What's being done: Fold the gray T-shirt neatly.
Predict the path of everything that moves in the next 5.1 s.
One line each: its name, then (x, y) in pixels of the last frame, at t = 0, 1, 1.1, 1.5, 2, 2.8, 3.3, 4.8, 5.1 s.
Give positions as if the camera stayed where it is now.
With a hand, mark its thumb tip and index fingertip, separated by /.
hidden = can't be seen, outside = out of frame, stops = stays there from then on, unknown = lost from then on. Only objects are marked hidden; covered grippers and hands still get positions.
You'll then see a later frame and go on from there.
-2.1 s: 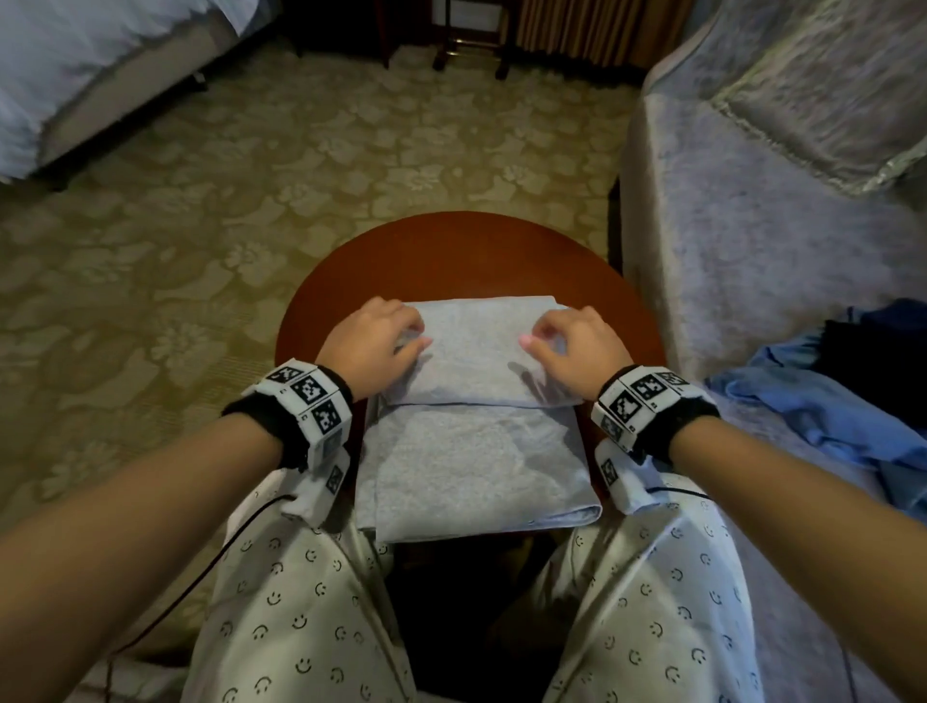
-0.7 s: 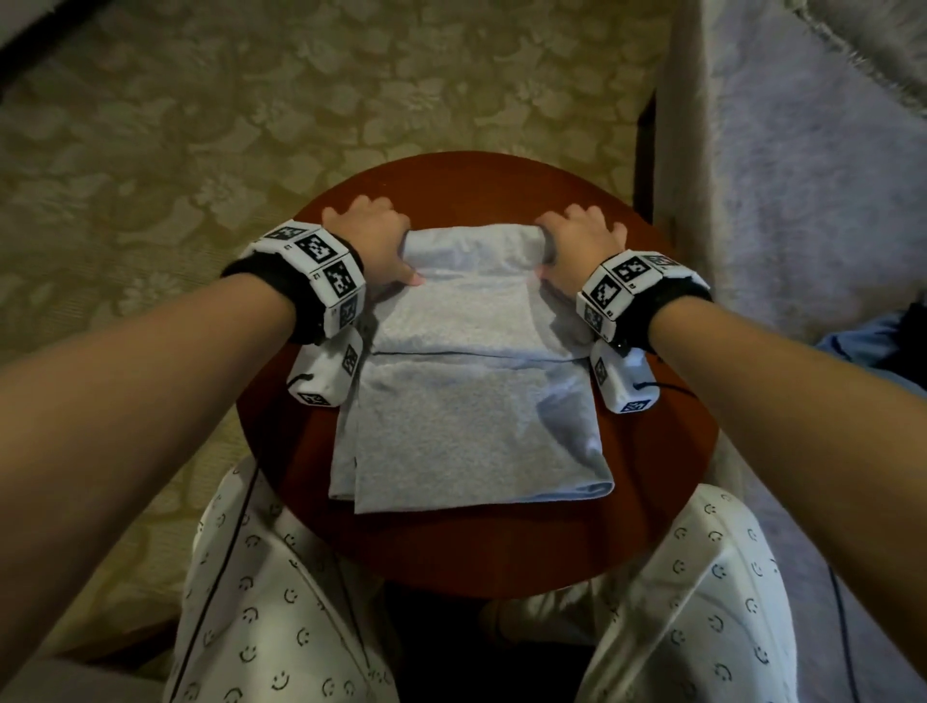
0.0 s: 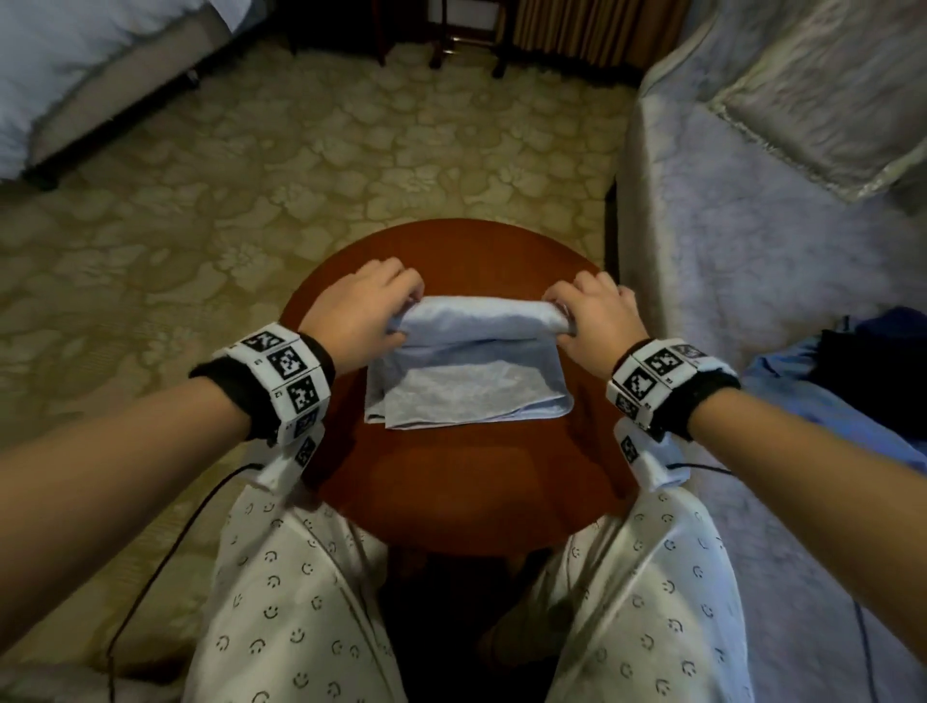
light gray T-shirt: (471, 355) (466, 378) (467, 373) (467, 369) (477, 396) (455, 372) (529, 339) hidden outside
left hand: (402, 332)/(415, 299) (454, 382)/(442, 338) (454, 381)/(443, 336) (440, 348)/(428, 309) (424, 361)/(402, 347) (421, 336)/(412, 327) (478, 264)/(497, 281) outside outside
right hand: (560, 326)/(544, 295) (482, 388)/(496, 345) (482, 386)/(496, 344) (481, 382)/(501, 339) (509, 372)/(541, 361) (462, 347)/(446, 332) (543, 283)/(509, 266) outside outside

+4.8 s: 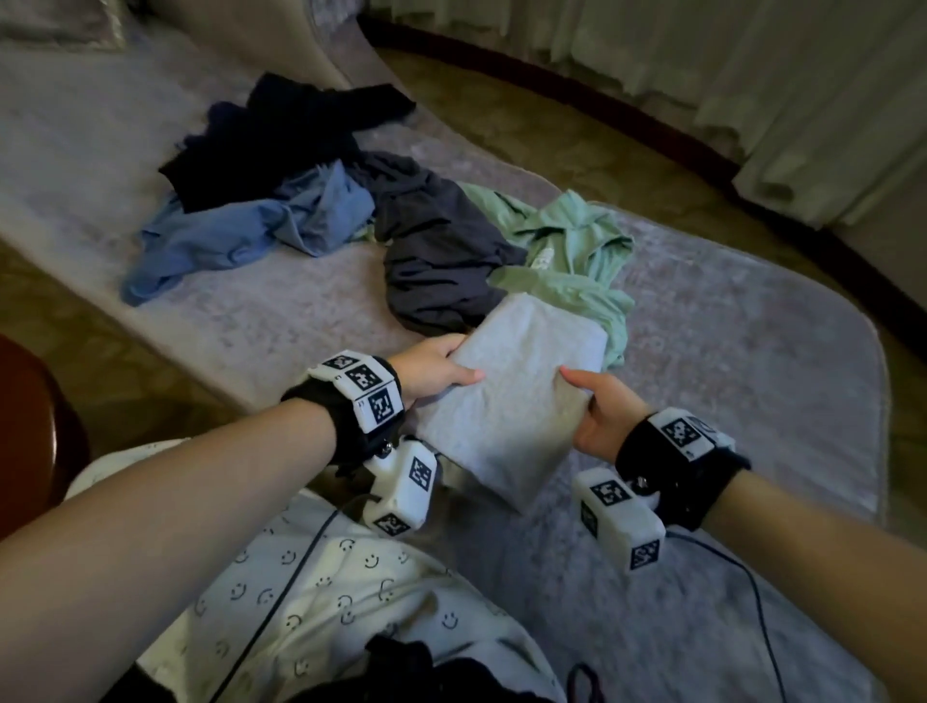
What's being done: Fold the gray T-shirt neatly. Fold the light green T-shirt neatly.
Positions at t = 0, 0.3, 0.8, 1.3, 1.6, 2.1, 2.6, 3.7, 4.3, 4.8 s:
light gray T-shirt: (513, 394) (514, 406) (497, 416) (483, 399) (483, 399) (483, 399) (483, 399) (483, 399) hidden hidden
light green T-shirt: (565, 254) (565, 254) (565, 254) (545, 245) (529, 133) outside outside outside outside outside
left hand: (484, 376)/(488, 357) (484, 388)/(485, 363) (460, 384)/(449, 356) (394, 310)/(396, 308) (386, 252)/(389, 249) (346, 180)/(346, 168) (244, 9)/outside outside outside outside
right hand: (556, 372)/(536, 378) (547, 390)/(541, 400) (590, 342)/(631, 349) (573, 259)/(590, 259) (562, 97)/(564, 88) outside outside outside outside unknown

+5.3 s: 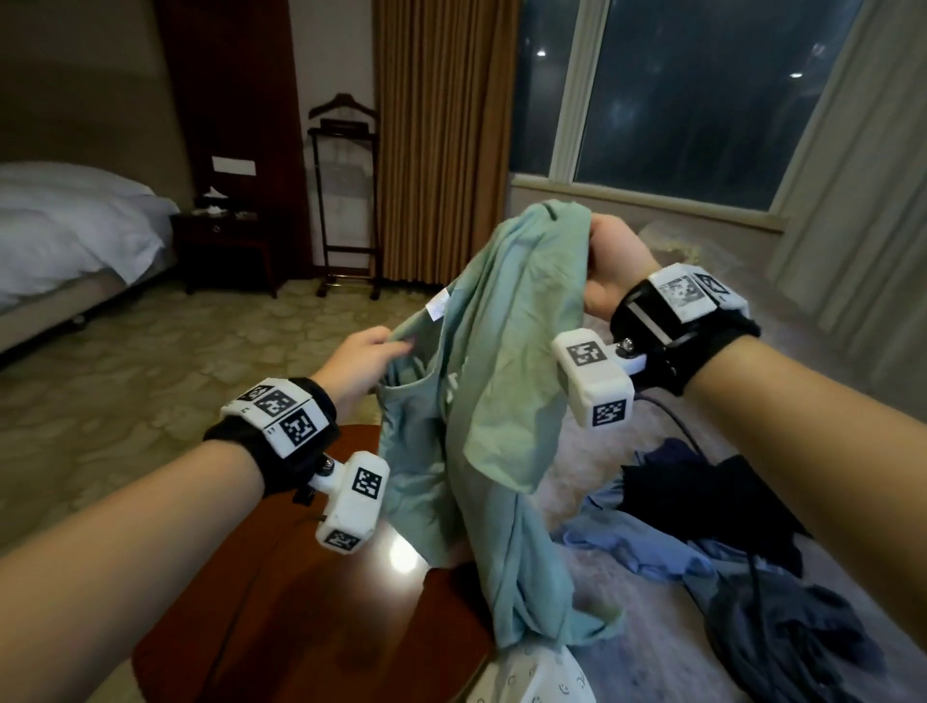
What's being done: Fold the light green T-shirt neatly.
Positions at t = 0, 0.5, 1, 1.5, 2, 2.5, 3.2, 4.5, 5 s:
light green T-shirt: (485, 406) (389, 410) (307, 356) (268, 381) (329, 473) (366, 615) (366, 614) (380, 610) (392, 604)
left hand: (415, 345)/(416, 348) (336, 373)/(327, 322) (80, 194)/(89, 182) outside outside (271, 472)/(255, 456) (325, 558)/(308, 497) (345, 543)/(320, 487) (347, 542)/(321, 490)
right hand: (543, 222)/(514, 228) (507, 226)/(494, 226) (459, 199)/(462, 190) (573, 78)/(577, 65) (603, 87)/(603, 73) (419, 443)/(431, 439) (392, 545)/(405, 483) unknown

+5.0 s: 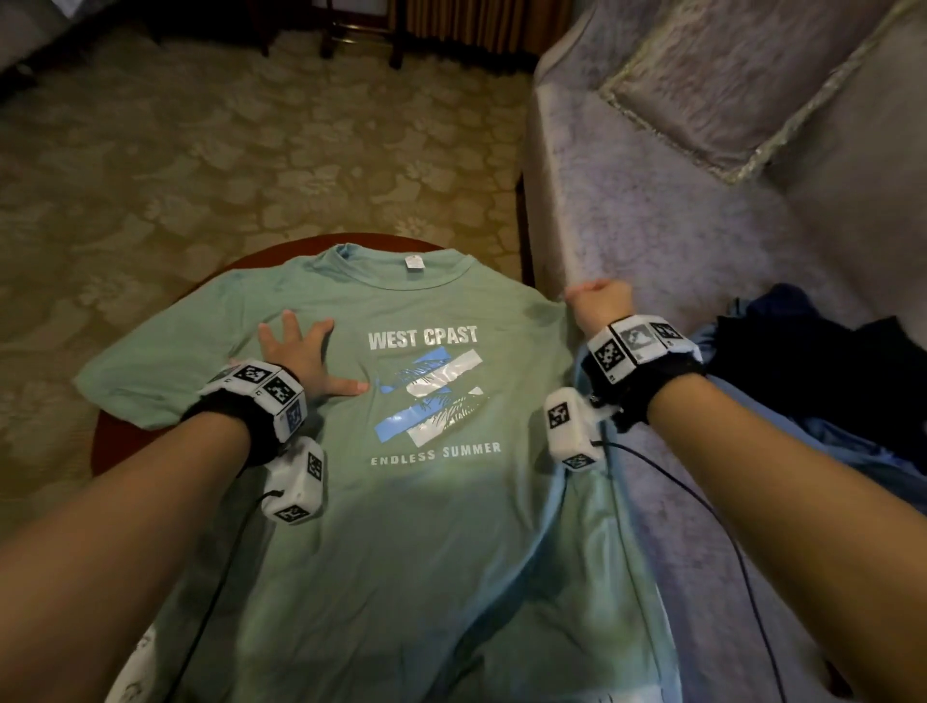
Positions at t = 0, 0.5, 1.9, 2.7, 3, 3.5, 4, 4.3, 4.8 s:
light green T-shirt: (420, 464) (358, 463) (311, 478) (327, 478) (314, 475) (302, 461) (308, 464) (318, 463) (363, 441)
left hand: (363, 389)/(326, 320) (290, 382)/(281, 364) (196, 375)/(188, 351) (190, 396)/(174, 361) (159, 357)/(154, 361) (108, 336)/(88, 350) (152, 338)/(147, 323) (262, 412)/(257, 358) (334, 369)/(331, 314)
right hand: (566, 287)/(561, 298) (377, 366)/(391, 368) (266, 400)/(286, 379) (334, 332)/(311, 303) (317, 290)/(323, 287) (249, 237)/(272, 236) (259, 274)/(273, 261) (314, 395)/(323, 334) (388, 352)/(390, 292)

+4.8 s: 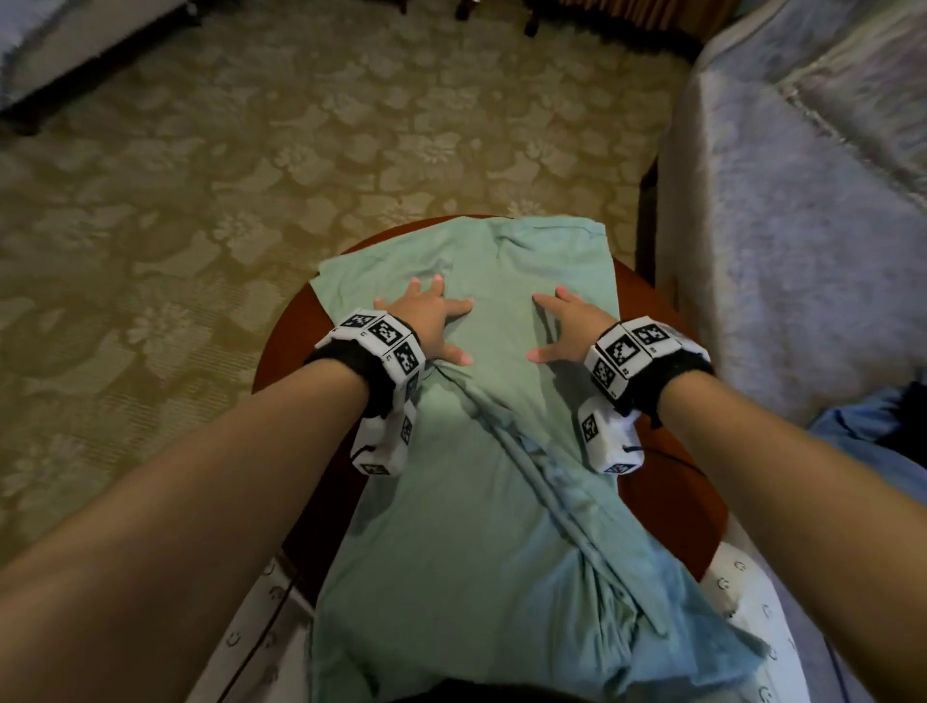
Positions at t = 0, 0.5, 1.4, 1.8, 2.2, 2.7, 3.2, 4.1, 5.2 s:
light green T-shirt: (485, 442) (509, 432) (531, 448) (557, 510) (511, 521) (511, 493) (516, 493) (508, 517) (472, 477)
left hand: (471, 363)/(472, 302) (486, 340)/(484, 283) (524, 465)/(514, 447) (539, 429)/(528, 470) (428, 457)/(434, 507) (470, 545)/(446, 532) (447, 517)/(436, 499) (430, 511)/(424, 530) (362, 476)/(358, 471)
right hand: (528, 355)/(537, 289) (539, 332)/(547, 270) (650, 525)/(664, 490) (591, 526)/(627, 523) (402, 662)/(375, 622) (565, 606)/(571, 613) (578, 670)/(590, 666) outside (543, 530)/(552, 521)

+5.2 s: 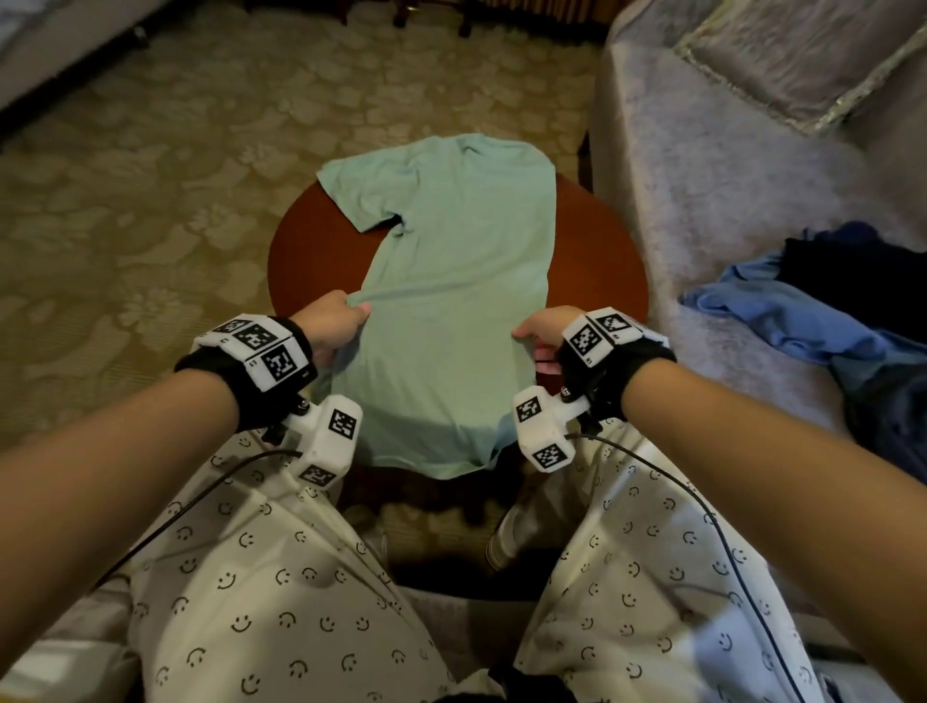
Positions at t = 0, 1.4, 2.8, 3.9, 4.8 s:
light green T-shirt: (452, 302) (473, 300) (467, 290) (483, 312) (484, 311)
left hand: (368, 302)/(364, 313) (406, 353)/(409, 347) (402, 236)/(404, 235) (446, 312)/(436, 306) (365, 250)/(343, 226)
right hand: (510, 332)/(517, 336) (526, 321)/(543, 306) (473, 292)/(493, 256) (487, 347)/(508, 317) (456, 268)/(475, 224)

